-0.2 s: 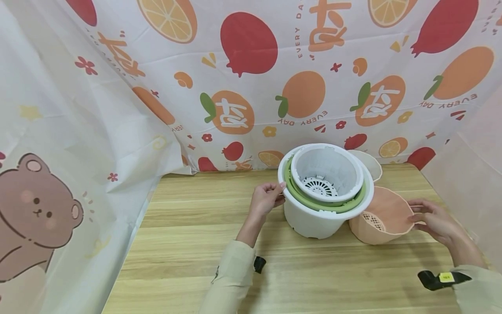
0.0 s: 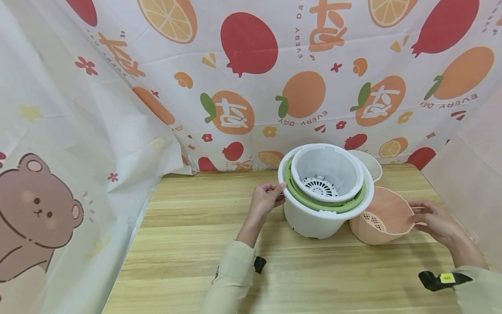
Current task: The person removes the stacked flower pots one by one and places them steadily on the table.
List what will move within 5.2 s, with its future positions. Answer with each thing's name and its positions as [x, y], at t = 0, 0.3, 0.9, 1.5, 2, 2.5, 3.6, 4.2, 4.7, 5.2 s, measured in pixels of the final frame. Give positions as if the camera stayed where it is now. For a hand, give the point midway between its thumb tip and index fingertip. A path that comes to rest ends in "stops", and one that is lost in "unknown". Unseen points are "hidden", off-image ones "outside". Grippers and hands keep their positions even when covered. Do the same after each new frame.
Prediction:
left hand: [271, 187] [271, 187] [272, 187] [272, 187] [271, 188] [271, 187] [271, 186] [271, 185] [264, 181] [261, 174]
right hand: [393, 212] [397, 209] [401, 203] [384, 195] [368, 190] [358, 188] stops

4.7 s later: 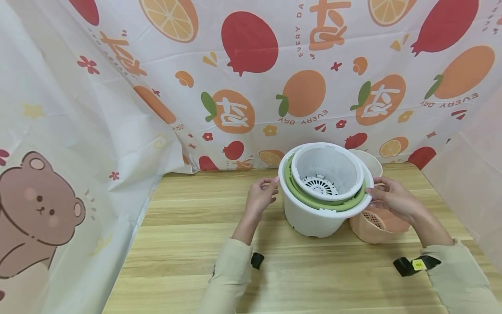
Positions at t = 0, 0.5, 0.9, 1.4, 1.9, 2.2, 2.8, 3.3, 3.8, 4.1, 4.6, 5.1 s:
left hand: [264, 179] [261, 173] [268, 168] [278, 169] [286, 169] [285, 169] [288, 174] stops

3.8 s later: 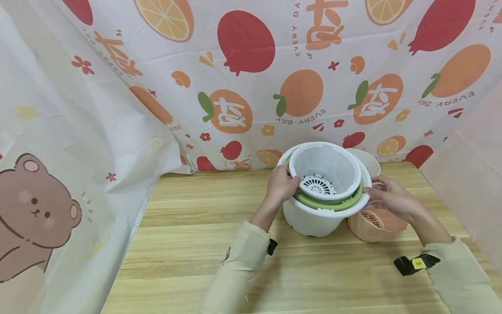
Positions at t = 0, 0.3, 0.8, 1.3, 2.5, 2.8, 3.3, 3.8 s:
small white flower pot with slotted base: [324, 173] [324, 173] [324, 173] [324, 172] [325, 171] [326, 170] [326, 170] [328, 163]
left hand: [284, 177] [283, 176] [284, 176] [285, 176] [283, 173] [284, 172] [284, 170] [283, 165]

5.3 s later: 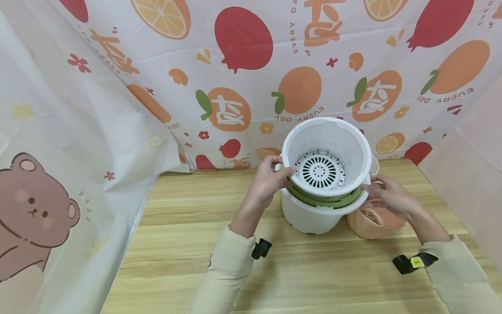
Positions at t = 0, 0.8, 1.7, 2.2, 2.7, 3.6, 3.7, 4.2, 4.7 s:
small white flower pot with slotted base: [325, 159] [325, 156] [303, 142] [270, 135] [247, 139] [240, 159] [240, 161] [243, 169] [245, 172]
left hand: [278, 165] [275, 161] [250, 153] [219, 149] [201, 154] [201, 169] [202, 171] [208, 177] [213, 181]

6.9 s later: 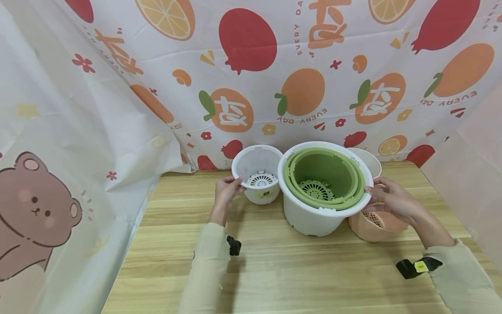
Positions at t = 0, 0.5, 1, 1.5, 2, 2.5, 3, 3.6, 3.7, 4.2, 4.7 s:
left hand: [227, 178] [228, 177] [226, 176] [223, 174] [220, 173] [225, 171] [238, 171] [248, 168] [249, 167] [257, 164] [266, 162]

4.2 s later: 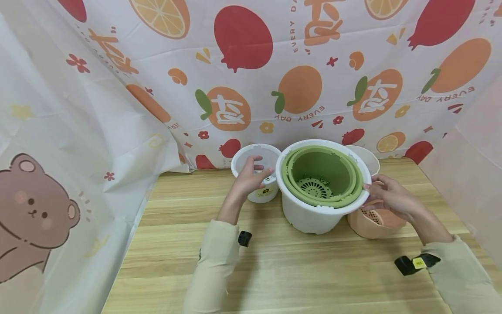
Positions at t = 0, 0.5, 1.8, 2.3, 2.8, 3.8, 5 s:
left hand: [255, 163] [263, 160] [280, 161] [283, 166] [283, 170] [280, 171] [281, 176]

